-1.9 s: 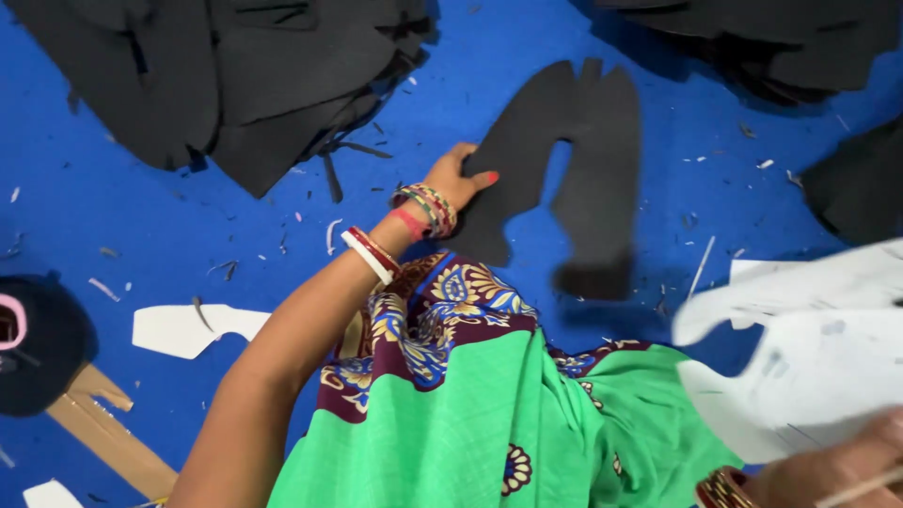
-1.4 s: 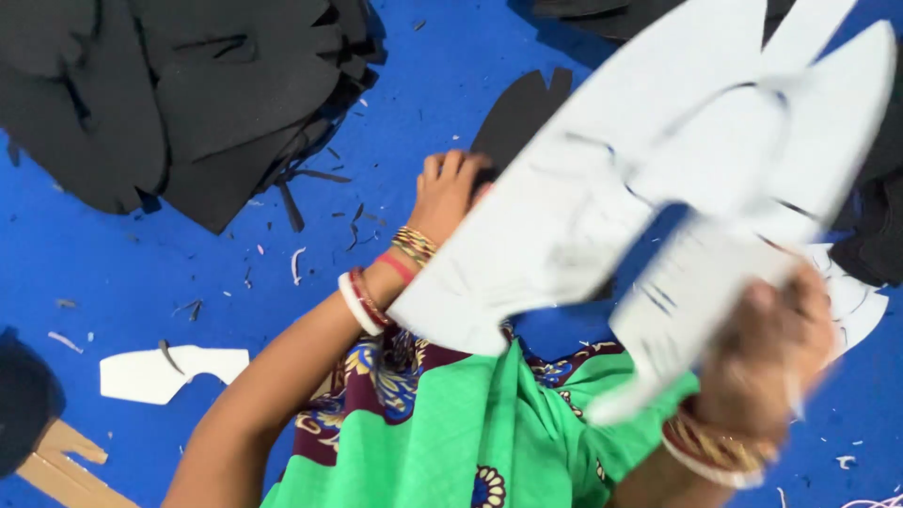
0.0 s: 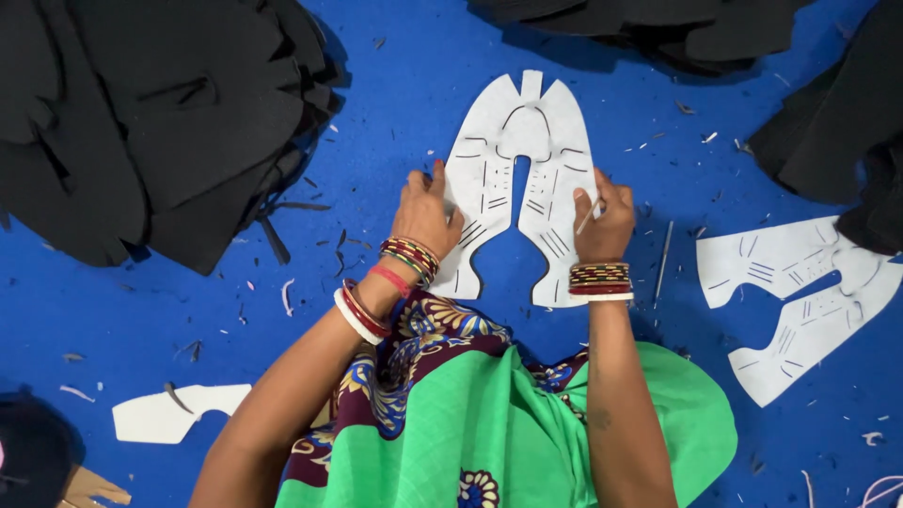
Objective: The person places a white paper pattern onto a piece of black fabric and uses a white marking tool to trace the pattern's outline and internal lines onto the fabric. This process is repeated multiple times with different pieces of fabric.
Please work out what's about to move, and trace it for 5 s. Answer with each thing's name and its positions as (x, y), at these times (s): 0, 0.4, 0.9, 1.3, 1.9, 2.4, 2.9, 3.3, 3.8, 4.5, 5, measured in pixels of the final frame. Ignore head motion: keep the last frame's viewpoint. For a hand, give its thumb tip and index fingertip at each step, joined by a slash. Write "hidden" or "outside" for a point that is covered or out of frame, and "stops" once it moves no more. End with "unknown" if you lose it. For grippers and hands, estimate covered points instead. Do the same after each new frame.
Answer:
thin white marking pen: (588, 216) (584, 214) (584, 216) (592, 234) (581, 159) (576, 141) (606, 150) (594, 145) (596, 106) (580, 128) (534, 107)
left hand: (459, 212)/(436, 160) (458, 206)/(441, 146) (486, 186)/(534, 149) (523, 202)/(533, 139) (524, 202)/(532, 141) (522, 203)/(528, 141) (521, 204)/(529, 143) (519, 203)/(528, 143) (522, 202)/(528, 141) (523, 202)/(528, 141) (523, 200)/(521, 144)
right hand: (578, 190)/(594, 169) (580, 192)/(597, 170) (578, 200)/(601, 181) (601, 206)/(610, 187) (557, 154)/(558, 152) (562, 142)/(563, 141) (583, 144)/(585, 144) (577, 144)/(578, 143) (565, 106)/(569, 104) (559, 130)/(559, 128) (517, 115)/(520, 113)

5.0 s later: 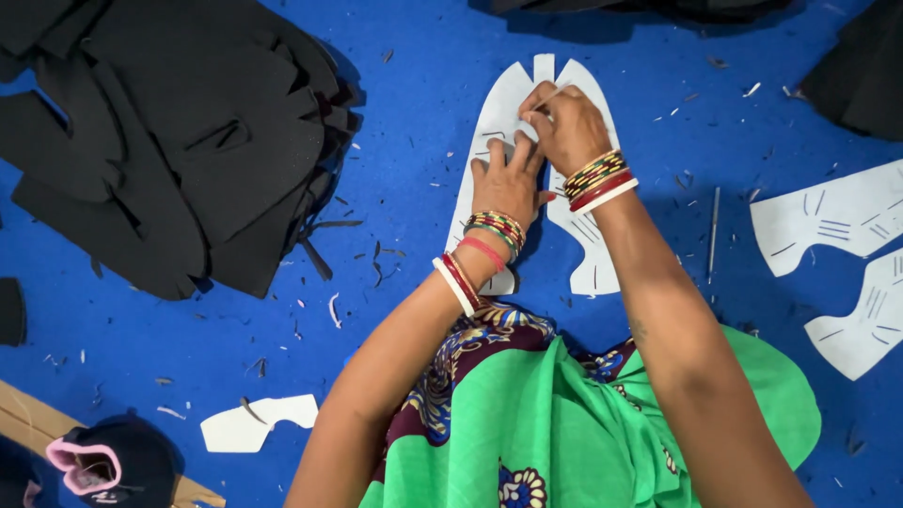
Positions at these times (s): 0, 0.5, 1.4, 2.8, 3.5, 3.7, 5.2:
white paper shoe pattern: (542, 158) (546, 158) (539, 158) (540, 166) (534, 170) (533, 173) (857, 262)
thin white marking pen: (545, 100) (593, 70) (575, 108) (553, 131) (535, 107) (524, 112) (898, 459)
left hand: (550, 196)/(539, 139) (551, 196)/(546, 132) (513, 237)/(517, 185) (515, 257)/(521, 196) (525, 256)/(523, 197) (525, 256)/(524, 196) (559, 240)/(572, 195)
right hand: (528, 112)/(531, 109) (561, 80)/(561, 80) (539, 117)/(544, 114) (538, 141)/(536, 139) (510, 122)/(515, 118) (500, 127)/(503, 125) (888, 398)/outside

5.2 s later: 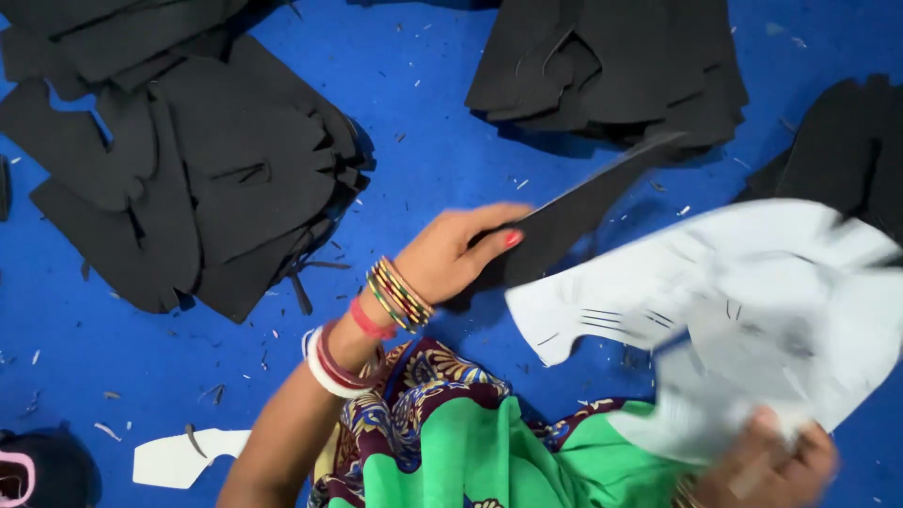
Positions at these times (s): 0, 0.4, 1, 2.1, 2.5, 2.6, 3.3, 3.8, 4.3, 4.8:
white paper shoe pattern: (727, 303) (703, 390) (520, 388) (768, 234) (760, 246) (756, 251) (731, 284) (672, 119) (586, 281) (511, 232)
thin white marking pen: (762, 463) (754, 476) (572, 420) (839, 319) (833, 337) (831, 345) (814, 401) (784, 164) (809, 409) (576, 271)
black fabric shoe piece: (564, 223) (651, 76) (576, 110) stops
black fabric shoe piece: (247, 183) (247, 183) (247, 183) (247, 183) (277, 154) (281, 164) (225, 184) (514, 245) (449, 218) hidden
left hand: (514, 230)/(526, 204) outside (548, 347)/(577, 337) (373, 174)/(369, 179) (306, 202)/(251, 152) (332, 212)/(266, 152) (180, 129)/(161, 185) (507, 294)/(497, 232) (481, 272)/(477, 228) (448, 262)/(438, 228)
right hand: (751, 408)/(776, 412) (719, 432)/(735, 432) (575, 422)/(562, 403) (810, 294)/(823, 293) unknown

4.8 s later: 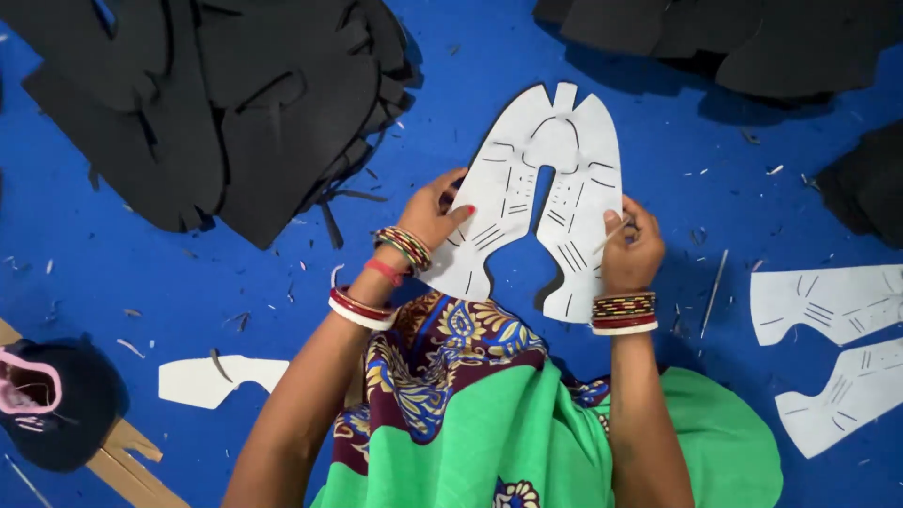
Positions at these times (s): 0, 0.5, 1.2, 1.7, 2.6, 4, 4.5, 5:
thin white marking pen: (614, 234) (606, 228) (605, 225) (604, 226) (598, 226) (630, 205) (592, 167) (593, 166)
left hand: (472, 211)/(463, 171) (464, 199)/(462, 170) (468, 204)/(466, 175) (465, 202)/(467, 172) (529, 192)/(556, 159) (551, 245)/(552, 158) stops
right hand: (608, 212)/(620, 199) (606, 208)/(619, 194) (608, 209)/(620, 197) (608, 210)/(620, 198) (605, 215)/(618, 203) (593, 195)/(591, 181) (569, 167)/(569, 161) (583, 163)/(580, 161)

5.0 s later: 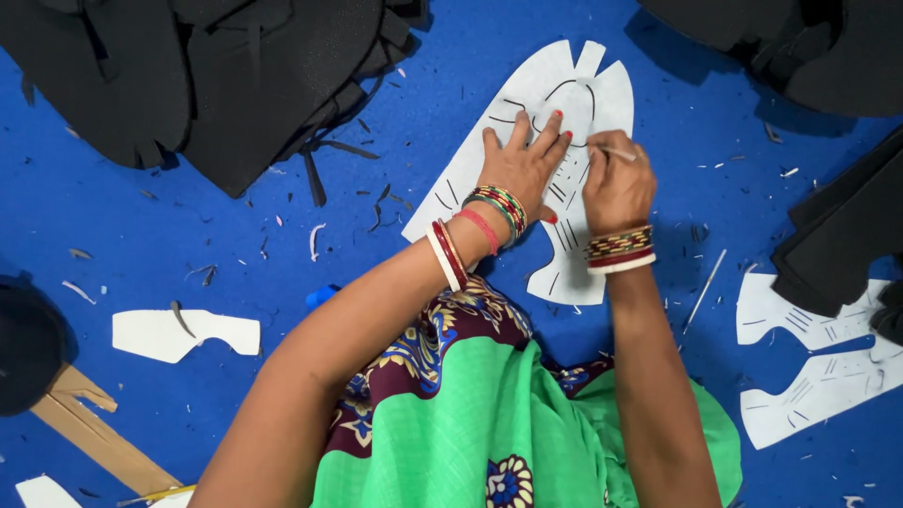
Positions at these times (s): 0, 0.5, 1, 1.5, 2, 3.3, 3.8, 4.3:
thin white marking pen: (608, 150) (654, 145) (666, 137) (647, 78) (635, 121) (637, 111) (595, 111) (587, 107)
left hand: (549, 221)/(567, 131) (550, 222)/(566, 133) (552, 220)/(569, 130) (551, 224)/(568, 133) (554, 227)/(571, 132) (552, 232)/(565, 148) (523, 226)/(522, 175) (513, 182)/(524, 171)
right hand: (598, 144)/(595, 142) (620, 142)/(623, 140) (628, 137)/(633, 134) (605, 83)/(610, 81) (608, 118)/(610, 115) (592, 105)/(600, 99) (560, 116)/(559, 112) (568, 123)/(566, 120)

